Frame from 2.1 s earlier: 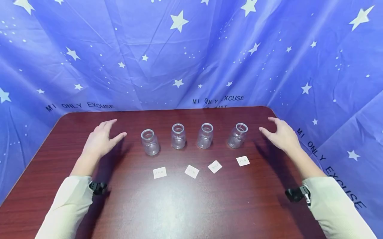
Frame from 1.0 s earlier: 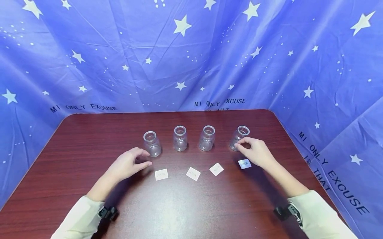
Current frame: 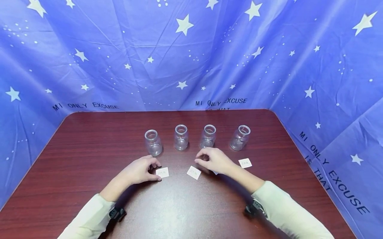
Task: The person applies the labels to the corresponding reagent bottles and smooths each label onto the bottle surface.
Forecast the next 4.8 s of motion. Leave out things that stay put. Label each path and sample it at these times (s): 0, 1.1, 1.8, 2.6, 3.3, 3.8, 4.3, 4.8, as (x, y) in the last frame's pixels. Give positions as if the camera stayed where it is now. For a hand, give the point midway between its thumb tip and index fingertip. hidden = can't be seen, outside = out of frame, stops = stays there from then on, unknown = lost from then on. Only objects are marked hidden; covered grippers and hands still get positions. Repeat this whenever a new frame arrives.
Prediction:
small white sticker label: (163, 173) (162, 172) (163, 173) (169, 165) (171, 166) (172, 163) (174, 162) (174, 168)
left hand: (161, 174) (160, 175) (160, 175) (163, 172) (167, 172) (167, 169) (171, 170) (176, 171)
right hand: (199, 161) (169, 173) (169, 174) (175, 167) (178, 168) (178, 166) (179, 167) (177, 170)

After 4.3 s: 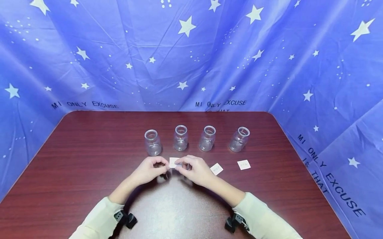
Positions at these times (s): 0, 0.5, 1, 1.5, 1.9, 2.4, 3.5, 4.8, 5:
small white sticker label: (174, 162) (174, 168) (175, 167) (178, 165) (179, 162) (182, 157) (186, 157) (184, 159) (183, 159)
white label backing paper: hidden hidden hidden (177, 167) (176, 165) (174, 162) (160, 169) (160, 173) (160, 173)
left hand: (170, 170) (175, 171) (176, 171) (175, 171) (174, 171) (171, 169) (153, 176) (158, 169) (164, 166)
right hand: (178, 167) (177, 170) (179, 169) (184, 167) (187, 163) (191, 158) (196, 157) (193, 158) (192, 158)

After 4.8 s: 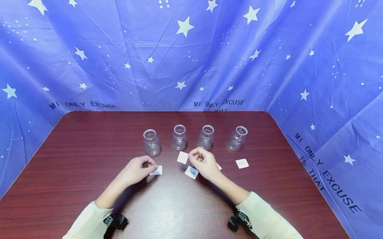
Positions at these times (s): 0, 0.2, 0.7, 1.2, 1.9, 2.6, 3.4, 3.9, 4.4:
small white sticker label: (183, 158) (182, 158) (179, 157) (178, 160) (180, 156) (177, 158) (175, 158) (170, 159) (163, 157)
left hand: (157, 168) (162, 165) (175, 161) (177, 158) (176, 158) (173, 158) (172, 158) (166, 160) (159, 159)
right hand: (192, 157) (191, 157) (187, 157) (184, 160) (182, 164) (186, 159) (183, 160) (179, 160) (172, 158)

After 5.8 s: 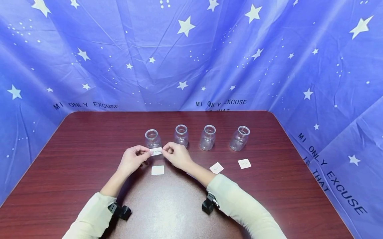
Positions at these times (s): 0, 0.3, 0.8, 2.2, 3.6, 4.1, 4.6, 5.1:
right hand: (164, 152) (164, 152) (163, 150) (161, 145) (162, 144) (160, 147) stops

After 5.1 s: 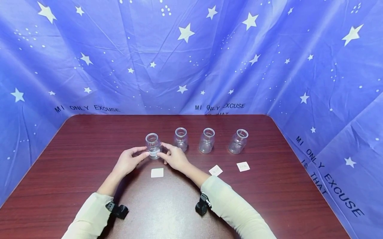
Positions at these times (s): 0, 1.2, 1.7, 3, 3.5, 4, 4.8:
small white sticker label: hidden (192, 176) (192, 176) (194, 175) (193, 175) (193, 174) (194, 166)
left hand: (149, 152) (169, 169) (183, 170) (193, 175) (192, 176) (189, 175) (189, 171)
right hand: (160, 149) (179, 162) (193, 168) (199, 178) (199, 178) (199, 178) (200, 171)

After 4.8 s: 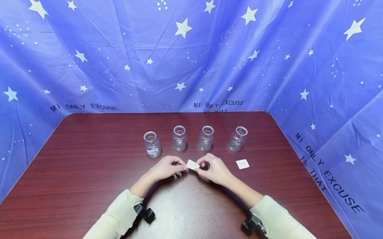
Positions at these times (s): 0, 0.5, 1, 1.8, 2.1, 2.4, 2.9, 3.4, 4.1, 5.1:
small white sticker label: (193, 165) (192, 164) (191, 163) (190, 167) (190, 167) (190, 167) (190, 166) (191, 164) (193, 158) (199, 155)
right hand: (199, 169) (198, 169) (197, 166) (192, 169) (193, 169) (193, 168) (194, 167) (197, 164) (201, 160) (207, 156)

